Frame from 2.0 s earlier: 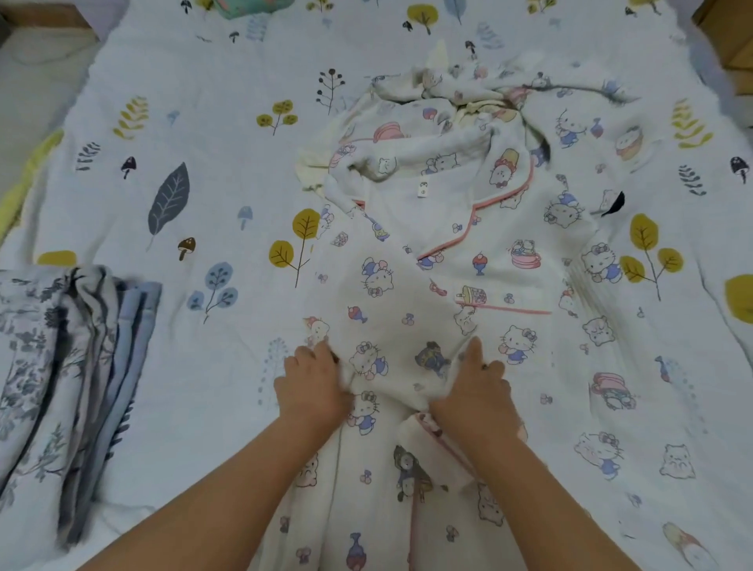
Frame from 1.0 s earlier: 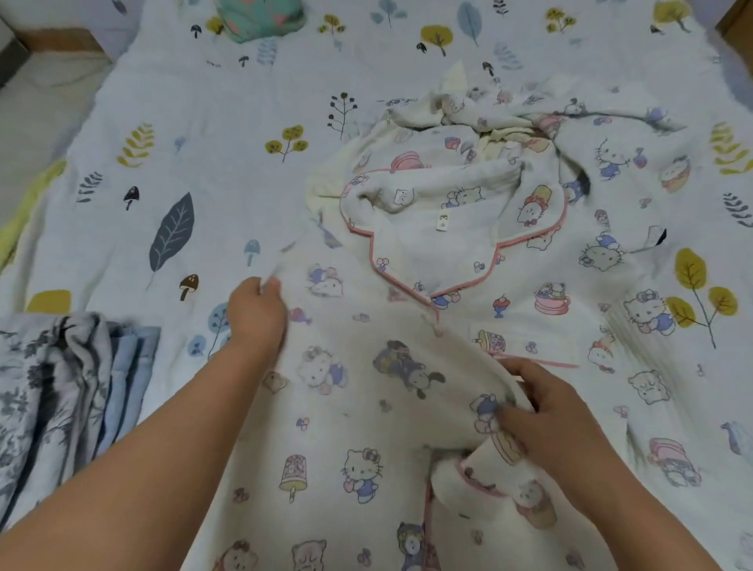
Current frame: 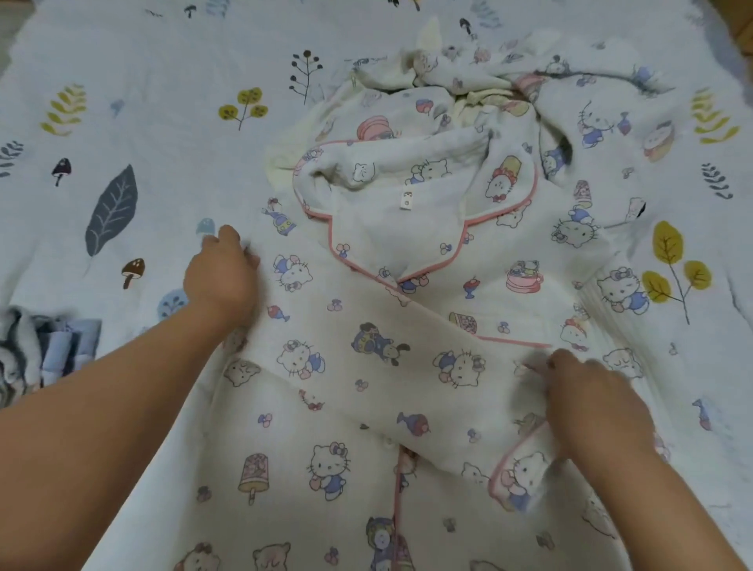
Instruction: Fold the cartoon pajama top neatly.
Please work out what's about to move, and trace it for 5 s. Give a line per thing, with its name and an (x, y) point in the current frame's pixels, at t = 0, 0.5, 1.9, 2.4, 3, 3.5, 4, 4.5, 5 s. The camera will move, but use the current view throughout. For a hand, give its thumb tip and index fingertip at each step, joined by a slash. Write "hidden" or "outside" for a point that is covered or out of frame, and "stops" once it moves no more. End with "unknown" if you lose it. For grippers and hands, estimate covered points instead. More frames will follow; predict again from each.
cartoon pajama top with pink trim: (400, 371) (406, 380) (480, 487) (418, 424) (399, 426) (414, 397) (408, 396) (407, 416) (416, 435)
left hand: (246, 252)/(231, 247) (370, 363)/(345, 312) (512, 364)/(531, 376) (422, 469)/(416, 476) (314, 422)/(287, 444) (276, 416)/(250, 421) (340, 445)/(333, 391) (239, 524)/(280, 456) (186, 566)/(272, 517)
right hand: (569, 381)/(550, 354) (471, 418)/(478, 381) (539, 471)/(524, 412) (498, 508)/(491, 461) (527, 380)/(532, 371) (575, 320)/(581, 325) (460, 400)/(475, 349) (568, 500)/(529, 443) outside/(546, 556)

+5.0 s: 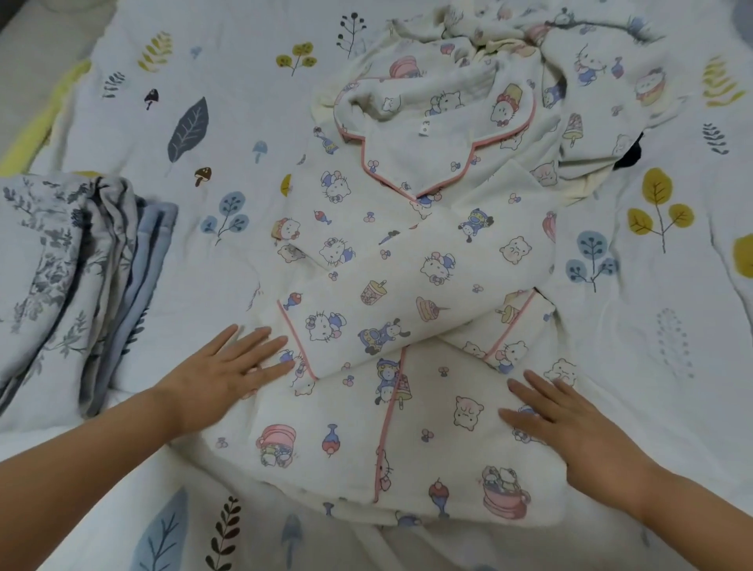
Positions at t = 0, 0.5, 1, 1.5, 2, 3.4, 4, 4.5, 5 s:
cartoon pajama top with pink trim: (412, 306) (411, 238) (413, 222) (427, 189) (422, 213) (411, 305) (408, 293) (403, 295) (405, 298)
left hand: (231, 376)/(296, 350) (268, 235)/(279, 240) (287, 209)/(292, 193) (318, 168)/(284, 178) (288, 175)/(278, 179) (358, 242)/(354, 198) (351, 201)/(334, 167) (323, 233)/(304, 203) (309, 331)/(293, 302)
right hand: (602, 462)/(508, 414) (553, 262)/(543, 269) (526, 262)/(532, 241) (532, 193)/(566, 205) (558, 201)/(565, 213) (457, 235)/(456, 185) (470, 192)/(493, 156) (482, 247)/(506, 213) (503, 328)/(511, 304)

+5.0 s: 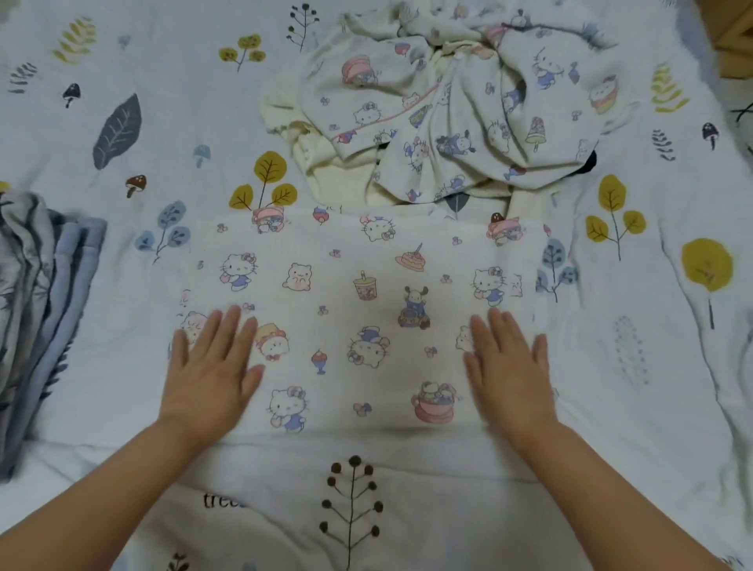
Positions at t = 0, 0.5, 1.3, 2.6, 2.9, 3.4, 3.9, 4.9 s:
cartoon pajama top with pink trim: (365, 318) (361, 321) (357, 328) (361, 315) (358, 309) (354, 314) (302, 322) (273, 314)
left hand: (261, 359)/(243, 325) (162, 369)/(161, 396) (219, 309)/(189, 308) (341, 286)/(323, 250) (399, 352)/(386, 299) (400, 318)/(390, 279) (243, 260)/(284, 296) (233, 263)/(211, 253)
right hand: (467, 347)/(475, 319) (543, 353)/(545, 367) (489, 304)/(509, 284) (447, 283)/(459, 250) (512, 339)/(538, 323) (469, 334)/(485, 310) (250, 381)/(254, 331) (270, 353)/(298, 308)

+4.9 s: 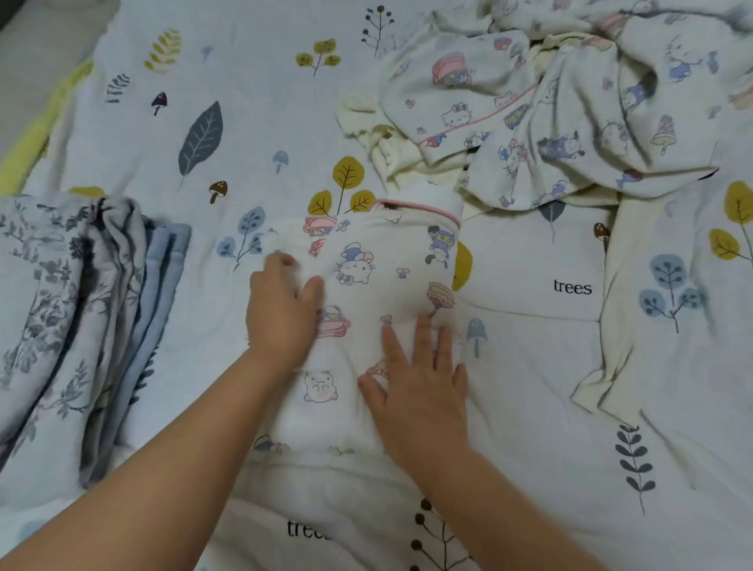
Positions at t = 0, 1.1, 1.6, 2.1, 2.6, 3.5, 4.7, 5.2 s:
cartoon pajama top with pink trim: (359, 330) (363, 338) (365, 332) (362, 348) (309, 320) (132, 326) (119, 342) (45, 317)
left hand: (319, 274)/(294, 263) (343, 322)/(307, 279) (328, 338)/(251, 311) (325, 372)/(296, 327) (72, 381)/outside outside outside outside
right hand: (364, 373)/(382, 324) (383, 333)/(401, 295) (386, 342)/(422, 290) (387, 370)/(411, 304) (196, 373)/(241, 225) outside outside outside/(41, 338)

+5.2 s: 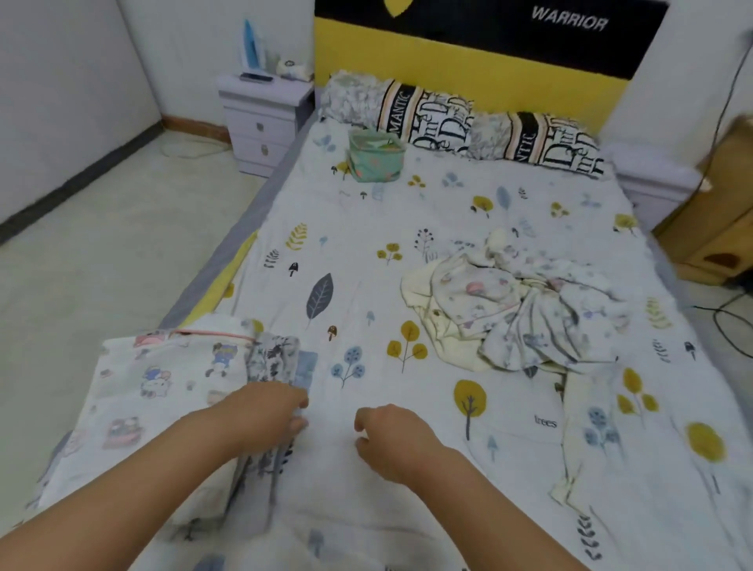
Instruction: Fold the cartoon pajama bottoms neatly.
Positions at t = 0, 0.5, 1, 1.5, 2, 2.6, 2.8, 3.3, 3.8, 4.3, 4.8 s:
cartoon pajama bottoms: (529, 308) (529, 308) (529, 308) (538, 309) (555, 311) (694, 227) (721, 256) outside (674, 267) outside outside
left hand: (311, 410)/(312, 396) (522, 410)/(509, 396) (553, 346)/(548, 334) (552, 340)/(548, 307) (558, 319)/(568, 314) outside outside outside outside outside outside
right hand: (362, 429)/(362, 419) (596, 411)/(579, 400) (628, 364)/(617, 338) (578, 352)/(576, 318) (616, 338)/(599, 321) outside outside outside outside outside outside

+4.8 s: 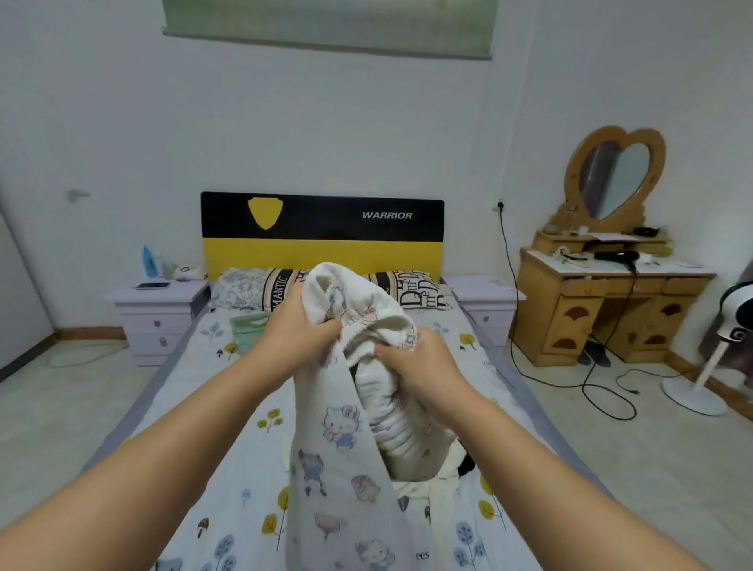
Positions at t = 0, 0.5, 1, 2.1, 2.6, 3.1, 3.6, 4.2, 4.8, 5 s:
cartoon pajama bottoms: (359, 424) (360, 460) (348, 480) (467, 499) (560, 557) outside (567, 559) outside (523, 560) outside
left hand: (341, 317)/(336, 297) (328, 322)/(334, 330) (252, 360)/(269, 360) (428, 361)/(429, 374) (508, 461)/(504, 452) (516, 511)/(501, 493) (508, 446)/(503, 443) (528, 536)/(513, 505) outside/(442, 551) outside
right hand: (373, 350)/(368, 342) (346, 373)/(359, 359) (419, 377)/(430, 375) (605, 455)/(605, 452) (643, 540)/(658, 548) (626, 564)/outside outside outside/(592, 559) outside/(504, 570) outside

